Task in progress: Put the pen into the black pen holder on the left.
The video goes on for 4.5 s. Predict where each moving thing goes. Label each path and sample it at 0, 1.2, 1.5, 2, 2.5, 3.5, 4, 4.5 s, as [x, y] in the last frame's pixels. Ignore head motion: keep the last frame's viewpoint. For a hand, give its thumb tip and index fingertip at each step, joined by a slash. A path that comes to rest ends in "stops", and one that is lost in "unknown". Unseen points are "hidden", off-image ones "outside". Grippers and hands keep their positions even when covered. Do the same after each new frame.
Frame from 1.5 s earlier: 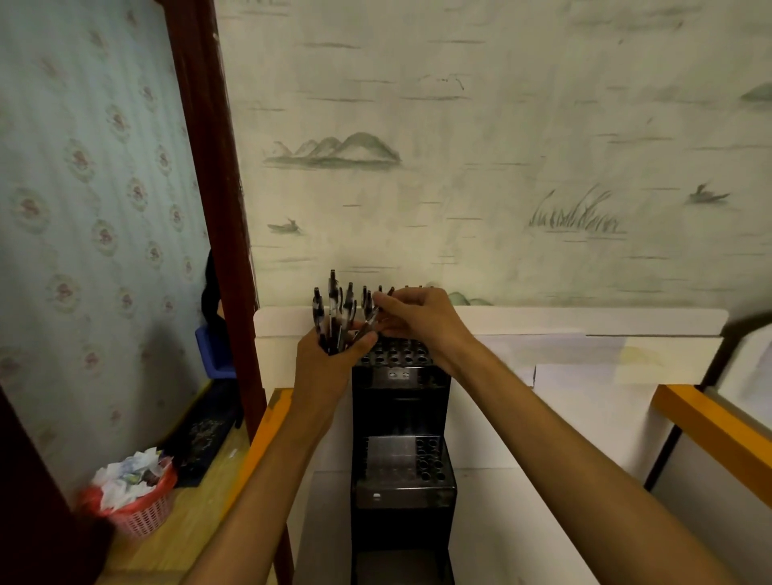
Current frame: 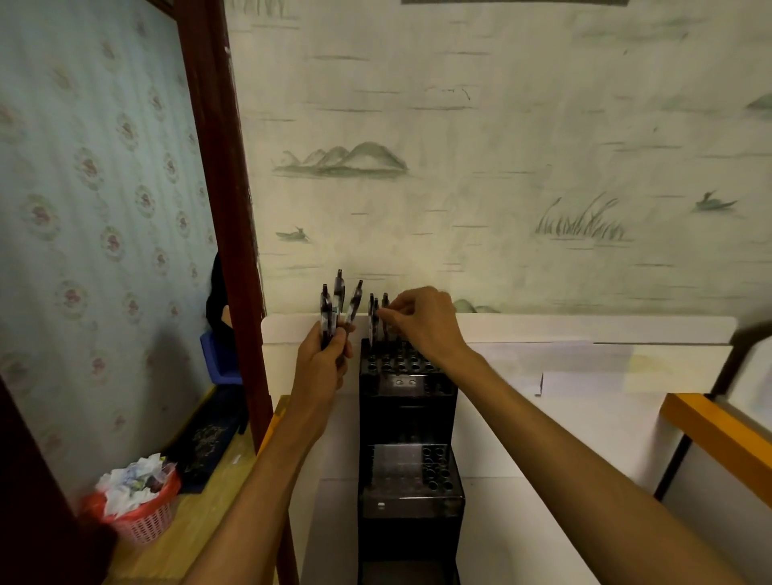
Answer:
bunch of black pens: [337, 312] [339, 315] [342, 315] [351, 317] [366, 324] hidden hidden hidden
black gel pen: [355, 305] [423, 294] [408, 302] [400, 326] hidden hidden hidden hidden
black gel pen: hidden hidden [353, 294] [360, 297] [392, 309] [420, 304] [415, 327] hidden
black gel pen: hidden hidden hidden hidden hidden [348, 306] [375, 304] [392, 305]
left hand: [339, 330]/[355, 328] [341, 332]/[355, 334] [345, 327]/[359, 329] [353, 329]/[368, 327] [373, 331]/[385, 343] [352, 323]/[360, 332] [364, 324]/[369, 329] [379, 328]/[383, 331]
right hand: [377, 307]/[388, 312] [426, 282]/[426, 283] [408, 292]/[409, 289] [397, 318]/[401, 326] [403, 303]/[397, 305] [422, 292]/[421, 294] [414, 318]/[413, 325] [405, 302]/[399, 300]

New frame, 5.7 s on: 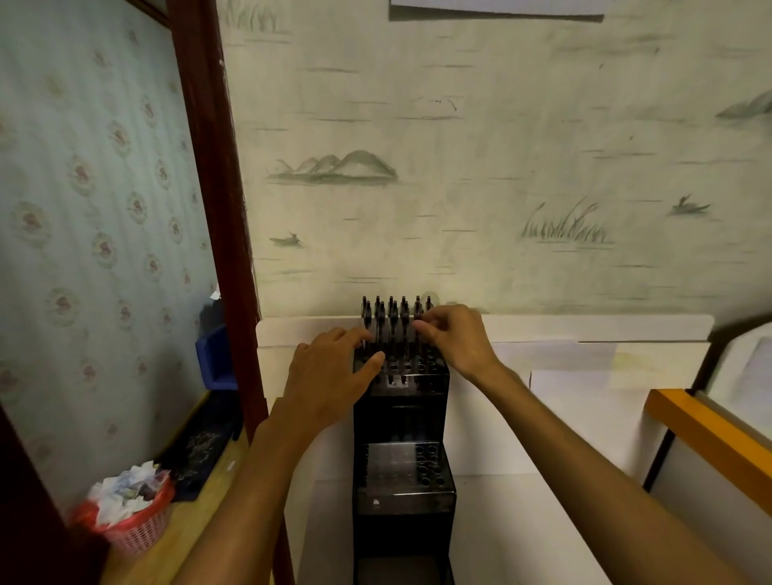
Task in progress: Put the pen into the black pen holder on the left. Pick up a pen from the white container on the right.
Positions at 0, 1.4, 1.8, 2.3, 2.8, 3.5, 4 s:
left hand: [382, 351]/[373, 335] outside outside outside outside outside outside
right hand: [413, 321]/[418, 319] outside outside outside outside outside outside

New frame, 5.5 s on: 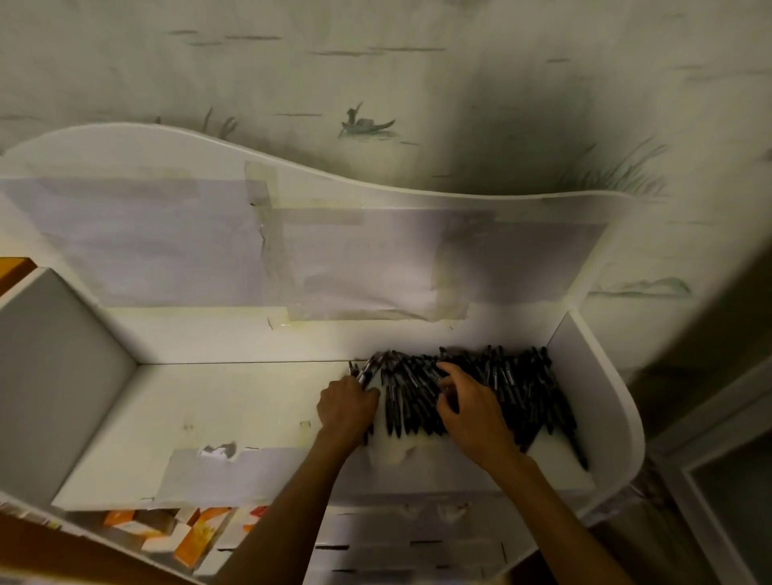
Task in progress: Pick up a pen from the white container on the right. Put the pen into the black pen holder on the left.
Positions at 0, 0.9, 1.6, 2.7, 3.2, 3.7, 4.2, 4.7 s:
bunch of black pens: [364, 378] [327, 373] [237, 350] outside outside outside outside outside
left hand: [371, 387]/[359, 392] [345, 375]/[340, 394] [255, 365]/[249, 378] outside outside outside outside outside
right hand: [440, 391]/[439, 361] [418, 387]/[417, 359] [314, 378]/[308, 358] outside outside outside outside outside

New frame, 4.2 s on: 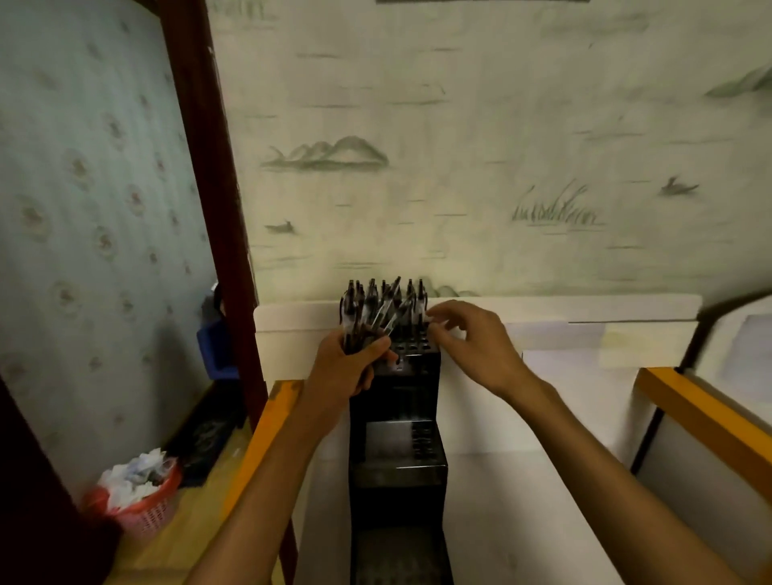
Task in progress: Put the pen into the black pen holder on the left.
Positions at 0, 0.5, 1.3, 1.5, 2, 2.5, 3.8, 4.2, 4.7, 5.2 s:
bunch of black pens: [367, 318] [376, 311] [334, 303] [335, 303] [341, 313] [306, 315] [310, 318] [320, 318] stops
black gel pen: hidden [404, 307] [429, 293] [422, 302] hidden hidden hidden hidden hidden hidden
black gel pen: hidden hidden [351, 285] [355, 285] [367, 292] [377, 291] hidden hidden hidden hidden
black gel pen: hidden hidden hidden hidden hidden hidden [351, 306] [375, 298] stops
left hand: [383, 336]/[386, 340] [394, 327]/[395, 326] [343, 318]/[356, 319] [345, 318]/[356, 319] [354, 326]/[360, 326] [324, 324]/[329, 329] [334, 323]/[341, 326] [333, 319]/[349, 335] [330, 329]/[332, 344] [321, 320]/[339, 321]
right hand: [433, 326]/[426, 314] [412, 302]/[406, 306] [432, 283]/[433, 281] [422, 293]/[425, 293] [393, 292]/[388, 300] [387, 274]/[385, 278] [363, 297]/[358, 295] [387, 279]/[385, 282] [385, 277]/[386, 275] [376, 280]/[380, 280]

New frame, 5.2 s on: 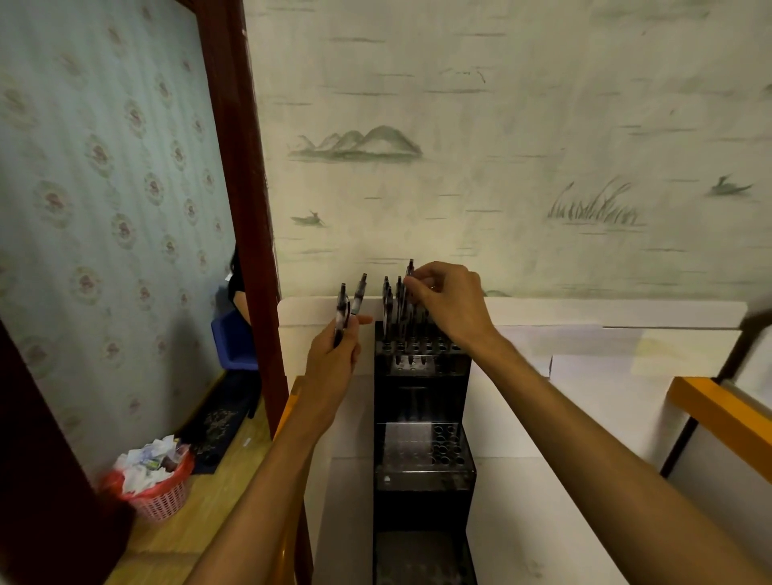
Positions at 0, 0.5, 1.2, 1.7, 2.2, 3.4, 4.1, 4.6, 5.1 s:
bunch of black pens: [349, 310] [366, 314] [373, 313] hidden hidden hidden hidden hidden hidden
black gel pen: [408, 293] [411, 312] hidden hidden hidden hidden hidden hidden hidden
black gel pen: [359, 299] [384, 303] [409, 295] [430, 283] [416, 313] hidden hidden hidden hidden
black gel pen: hidden hidden hidden [371, 323] [374, 314] [422, 306] [436, 291] [430, 316] hidden
left hand: [350, 317]/[368, 318] [367, 317]/[380, 321] [381, 313]/[396, 329] [376, 330]/[370, 353] [375, 321]/[370, 346] [418, 335]/[404, 346] [389, 340]/[383, 332] [398, 346]/[394, 341] [454, 371]/[452, 361]
right hand: [407, 277]/[411, 277] [405, 309]/[412, 325] [417, 286]/[413, 285] [435, 270]/[433, 264] [415, 304]/[416, 297] [438, 291]/[427, 297] [437, 275]/[437, 275] [427, 306]/[432, 320] [483, 361]/[480, 352]

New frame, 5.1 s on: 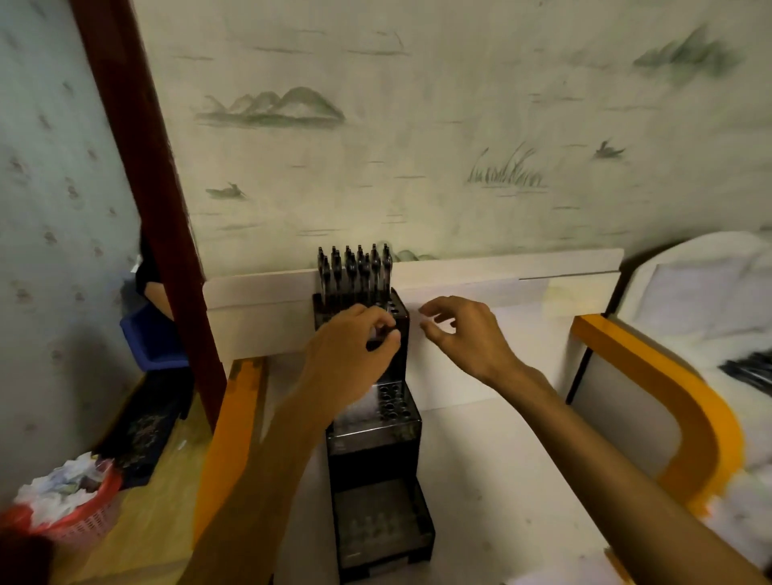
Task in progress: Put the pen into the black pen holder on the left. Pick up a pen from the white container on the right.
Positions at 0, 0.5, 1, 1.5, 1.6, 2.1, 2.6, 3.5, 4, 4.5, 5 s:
bunch of black pens: hidden hidden hidden hidden hidden hidden hidden [736, 387] [738, 380] [729, 370] [740, 379]
left hand: [396, 332]/[393, 323] [576, 391]/[573, 371] outside outside outside outside outside/[769, 393] [750, 384]/[730, 392] [755, 378]/[734, 389] [739, 375]/[734, 383] [752, 387]/[738, 388]
right hand: [422, 320]/[419, 312] [607, 396]/[599, 381] outside outside outside outside outside outside outside stops

